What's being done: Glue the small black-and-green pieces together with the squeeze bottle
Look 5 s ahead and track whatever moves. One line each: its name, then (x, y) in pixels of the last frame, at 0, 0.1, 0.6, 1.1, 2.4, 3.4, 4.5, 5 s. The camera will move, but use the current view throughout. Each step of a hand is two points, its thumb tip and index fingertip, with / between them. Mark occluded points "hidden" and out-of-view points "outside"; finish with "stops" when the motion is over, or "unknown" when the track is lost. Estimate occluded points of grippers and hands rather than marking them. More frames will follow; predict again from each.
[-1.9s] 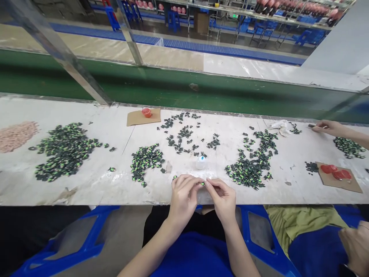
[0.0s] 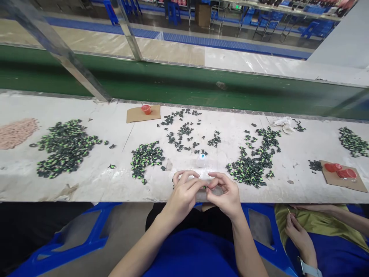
translucent glue squeeze bottle with blue tip: (202, 161) (202, 161) (202, 161) (212, 161) (216, 172) (216, 172) (198, 168) (198, 168)
small black-and-green piece: hidden hidden hidden (178, 175) (196, 173) (195, 172) (184, 173) (181, 174)
left hand: (194, 184)/(209, 185) (196, 187)/(210, 188) (170, 174)/(178, 174) (172, 172)/(180, 173) (194, 172)/(196, 167) (194, 173)/(196, 168) (180, 174)/(184, 170) (178, 176)/(181, 172)
right hand: (206, 189)/(207, 175) (206, 192)/(203, 182) (228, 167)/(234, 161) (204, 166)/(212, 162) (215, 168)/(215, 173) (214, 167)/(215, 174) (198, 176)/(208, 153) (205, 152)/(202, 153)

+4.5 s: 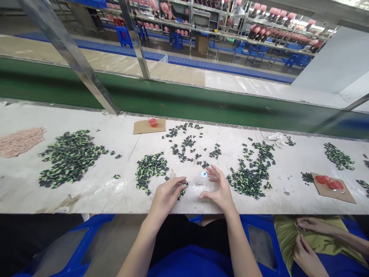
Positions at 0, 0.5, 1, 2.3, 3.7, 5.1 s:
translucent glue squeeze bottle with blue tip: (202, 178) (202, 178) (202, 178) (202, 178) (202, 178) (233, 184)
small black-and-green piece: (187, 183) (185, 184) (192, 187) (210, 191) hidden hidden
small black piece: hidden (205, 163) (217, 172) (212, 191) hidden hidden
left hand: (184, 183)/(187, 180) (182, 186)/(184, 182) (190, 188)/(193, 184) (206, 190)/(208, 182) (172, 186)/(177, 183) (186, 183)/(199, 180)
right hand: (201, 185)/(210, 164) (205, 163)/(203, 164) (216, 171)/(218, 171) (212, 193)/(211, 193) (244, 178)/(245, 176) (236, 181)/(232, 179)

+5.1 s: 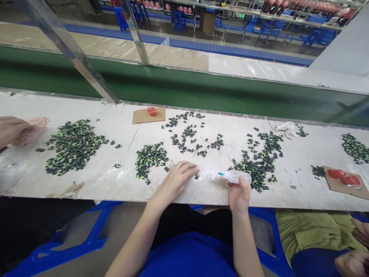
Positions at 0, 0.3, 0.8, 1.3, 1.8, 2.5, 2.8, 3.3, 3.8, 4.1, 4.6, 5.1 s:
translucent glue squeeze bottle with blue tip: (235, 177) (234, 177) (219, 179) (217, 178) (217, 178) (217, 178) (228, 177) (204, 170) stops
small black-and-green piece: (197, 176) (197, 177) (197, 177) (197, 177) (197, 177) (197, 177) (197, 178) (190, 176) (183, 178) (186, 176) (209, 181) (211, 180)
small black piece: hidden hidden hidden hidden hidden hidden hidden hidden (203, 156) (216, 152) (220, 180) (221, 181)
left hand: (186, 174)/(200, 172) (192, 176)/(202, 175) (195, 177)/(198, 175) (195, 177)/(197, 175) (195, 177)/(197, 175) (194, 177)/(196, 175) (196, 178)/(198, 174) (188, 175)/(191, 177) (180, 178)/(182, 178) (184, 177)/(187, 175) (206, 182)/(212, 179) (208, 182)/(214, 179)
right hand: (239, 175)/(235, 172) (236, 176)/(233, 173) (217, 174)/(218, 181) (216, 173)/(217, 182) (216, 173)/(217, 182) (216, 172)/(217, 183) (227, 174)/(225, 176) (200, 179)/(207, 163) (203, 157)/(202, 157) (218, 155)/(212, 154) (220, 179)/(218, 176) (222, 176)/(217, 178)

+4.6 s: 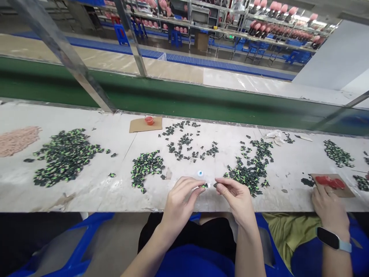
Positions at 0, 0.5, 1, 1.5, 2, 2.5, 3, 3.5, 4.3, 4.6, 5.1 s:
translucent glue squeeze bottle with blue tip: (199, 176) (199, 176) (199, 176) (199, 176) (199, 176) (199, 176) (199, 176) (207, 179) (220, 183) (216, 183) (215, 182)
small black-and-green piece: (205, 185) (206, 185) (202, 187) (203, 185) (208, 194) (208, 197) hidden hidden hidden hidden hidden
small black piece: (216, 185) (216, 185) (205, 187) (205, 185) (209, 194) hidden hidden hidden hidden hidden hidden
small black-and-green piece: hidden hidden hidden hidden hidden hidden (179, 189) (183, 185) (195, 186) stops
left hand: (202, 187)/(207, 184) (204, 187)/(209, 183) (200, 187)/(208, 185) (201, 187)/(207, 183) (200, 191)/(211, 192) (201, 197)/(215, 197) (177, 189)/(179, 184) (180, 185)/(186, 184) (191, 187)/(196, 180) stops
right hand: (215, 184)/(213, 181) (217, 180)/(212, 183) (207, 185)/(202, 186) (207, 188)/(201, 186) (207, 196)/(209, 195) (205, 200)/(211, 195) (230, 176)/(234, 171) (199, 182)/(205, 177) (220, 179)/(220, 183) (215, 179)/(216, 182) (215, 178)/(215, 183)

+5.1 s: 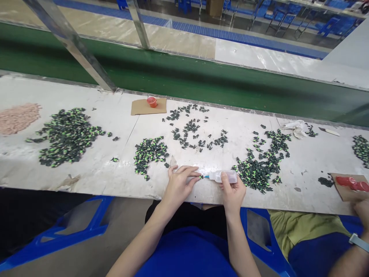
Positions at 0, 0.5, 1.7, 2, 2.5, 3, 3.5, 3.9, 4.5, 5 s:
translucent glue squeeze bottle with blue tip: (223, 177) (224, 178) (220, 168) (211, 169) stops
small black-and-green piece: (202, 177) (202, 177) (201, 177) (198, 176) (187, 171) (204, 178) (207, 185) (208, 186) (210, 189) hidden
small black piece: hidden hidden hidden hidden (210, 145) (211, 179) (209, 184) (210, 186) (212, 189) hidden
left hand: (198, 177)/(200, 170) (198, 177)/(200, 174) (198, 178)/(204, 174) (194, 177)/(199, 177) (182, 172)/(187, 171) (198, 178)/(204, 177) (200, 183)/(209, 183) (201, 184)/(210, 185) (203, 188)/(213, 189) (173, 180)/(176, 173)
right hand: (223, 172)/(222, 177) (224, 172)/(224, 176) (211, 174)/(229, 169) (221, 173)/(221, 160) (211, 147)/(209, 147) (215, 183)/(212, 182) (211, 185)/(209, 188) (210, 187)/(209, 183) (209, 192)/(213, 186) (249, 173)/(252, 168)

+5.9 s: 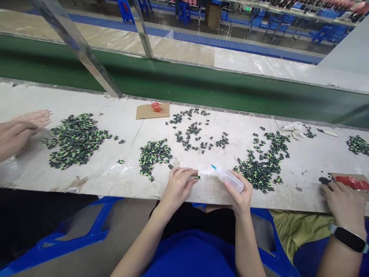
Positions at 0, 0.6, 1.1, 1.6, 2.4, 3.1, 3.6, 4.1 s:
translucent glue squeeze bottle with blue tip: (229, 179) (219, 178) (219, 178) (219, 178) (219, 178) (217, 168) (209, 166) (209, 166)
right hand: (222, 181)/(224, 175) (216, 174)/(215, 182) (216, 174)/(215, 182) (216, 174)/(216, 183) (216, 173)/(217, 184) (212, 172)/(225, 168) (220, 167)/(221, 155) (224, 148)/(222, 148)

